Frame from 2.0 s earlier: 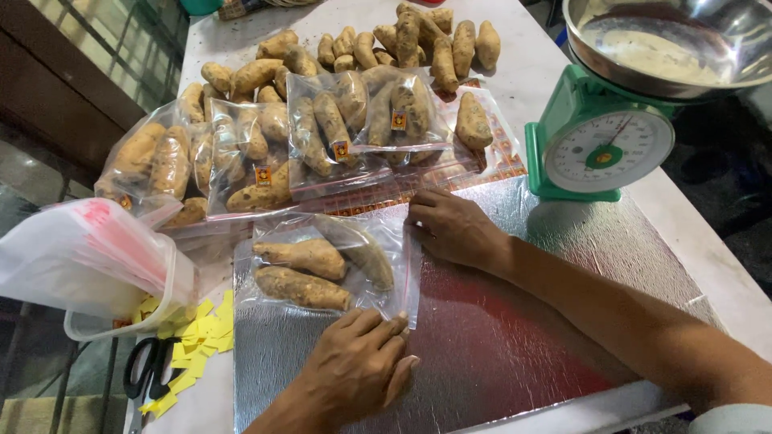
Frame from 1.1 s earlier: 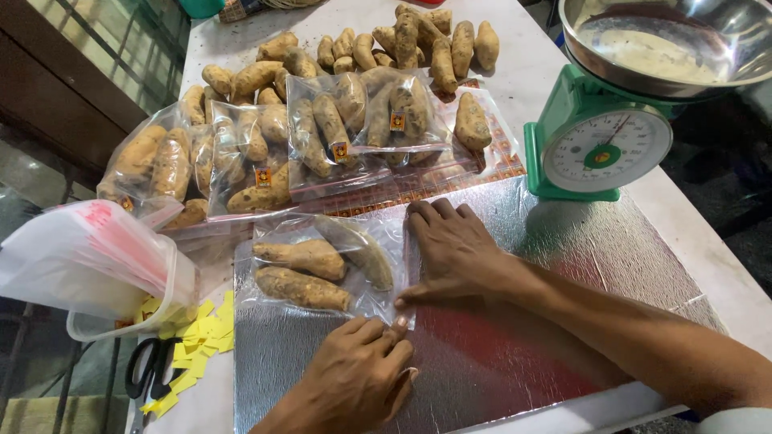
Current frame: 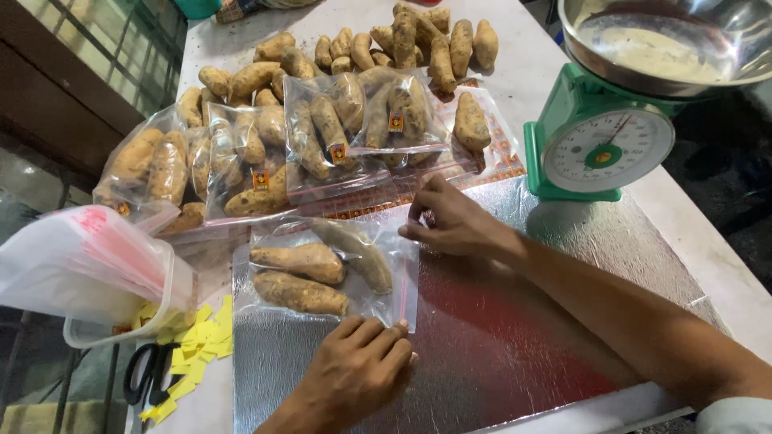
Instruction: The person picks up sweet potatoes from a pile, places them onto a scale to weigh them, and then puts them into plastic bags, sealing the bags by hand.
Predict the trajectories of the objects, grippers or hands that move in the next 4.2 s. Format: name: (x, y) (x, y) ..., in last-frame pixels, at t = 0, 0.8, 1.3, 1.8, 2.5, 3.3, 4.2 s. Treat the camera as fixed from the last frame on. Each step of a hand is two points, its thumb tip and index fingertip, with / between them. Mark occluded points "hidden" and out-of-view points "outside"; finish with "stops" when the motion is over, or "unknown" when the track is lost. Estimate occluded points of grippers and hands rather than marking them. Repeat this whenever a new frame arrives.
left hand: (417, 347)/(402, 351) (402, 325)/(400, 328) (404, 323)/(396, 342) (406, 311)/(394, 320) (388, 306)/(379, 322) (399, 315)/(396, 322) (400, 324)/(399, 325)
right hand: (400, 233)/(413, 224) (393, 241)/(416, 249) (405, 256)/(415, 263) (399, 240)/(415, 257) (410, 262)/(403, 260) (404, 275)/(414, 263) (413, 221)/(422, 225)

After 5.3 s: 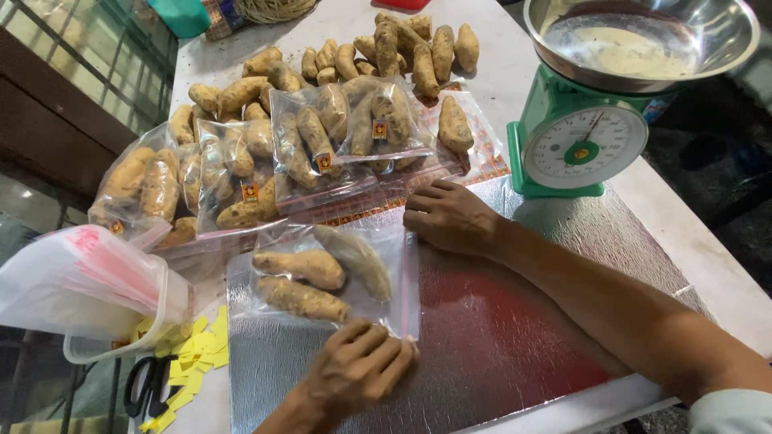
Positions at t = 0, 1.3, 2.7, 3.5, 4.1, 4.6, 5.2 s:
left hand: (418, 345)/(405, 350) (326, 285)/(311, 236) (351, 312)/(330, 242) (302, 276)/(280, 228) (100, 330)/(104, 332) (154, 333)/(149, 331) (124, 313)/(110, 307)
right hand: (406, 221)/(416, 223) (372, 312)/(338, 269) (382, 319)/(343, 260) (400, 272)/(370, 238) (397, 268)/(369, 238) stops

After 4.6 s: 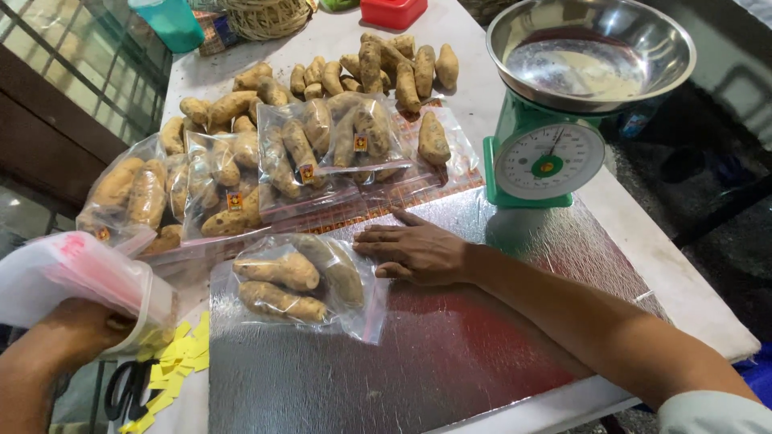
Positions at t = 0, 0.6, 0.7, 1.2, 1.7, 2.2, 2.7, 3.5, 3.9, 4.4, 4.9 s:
left hand: (138, 341)/(134, 339) (109, 320)/(95, 314) (116, 324)/(100, 319) (96, 310)/(106, 306) (383, 236)/(386, 240) (377, 235)/(382, 241) (375, 234)/(376, 240) stops
right hand: (376, 274)/(352, 248) (374, 275)/(351, 248) (374, 275)/(351, 247) (374, 275)/(350, 246) (393, 217)/(379, 216) (378, 227)/(380, 229) (383, 231)/(384, 236) (380, 231)/(379, 233) (380, 237)/(379, 236) (378, 235)/(378, 235) (380, 231)/(380, 230)

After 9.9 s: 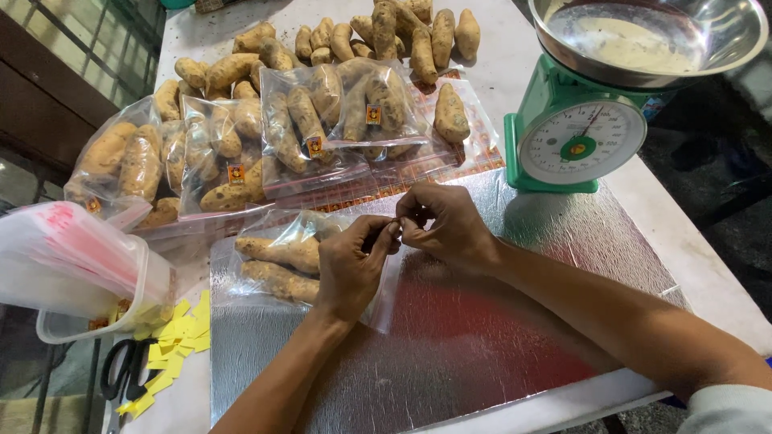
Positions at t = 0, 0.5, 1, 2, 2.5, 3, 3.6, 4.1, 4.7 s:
small red and orange label sticker: (398, 221) (394, 217) (394, 217) (390, 213) (388, 216) (379, 209) (357, 203) (360, 228) (367, 241)
yellow sticker backing paper: hidden hidden hidden hidden (391, 217) (395, 203) (414, 210) stops
left hand: (393, 223)/(396, 229) (384, 218)/(391, 222) (385, 217)/(389, 222) (386, 217)/(387, 216) (383, 214)/(387, 216) (367, 207)/(372, 205) (346, 195)/(346, 194) (357, 229)/(352, 230) (353, 248)/(357, 248)
right hand: (404, 217)/(401, 218) (403, 212)/(398, 216) (399, 210)/(398, 212) (394, 215)/(394, 219) (394, 214)/(394, 217) (406, 196)/(406, 201) (417, 184)/(425, 186) (387, 220)/(379, 209) (377, 235)/(374, 238)

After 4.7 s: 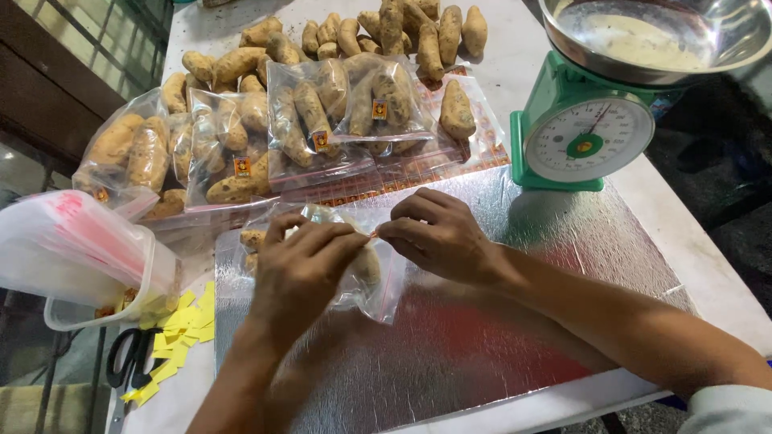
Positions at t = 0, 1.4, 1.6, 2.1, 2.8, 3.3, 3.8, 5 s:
small red and orange label sticker: (373, 235) (353, 246) (355, 246) (359, 246) (362, 248) (362, 248) hidden (362, 247)
left hand: (359, 242)/(363, 243) (333, 248)/(341, 243) (337, 248)/(343, 243) (347, 246)/(351, 247) (344, 247)/(346, 250) stops
right hand: (383, 230)/(380, 232) (363, 237)/(383, 241) (365, 238)/(385, 241) (367, 237)/(385, 242) (375, 236)/(387, 241) (374, 239)/(376, 240) (381, 266)/(361, 259) (395, 267)/(372, 259)

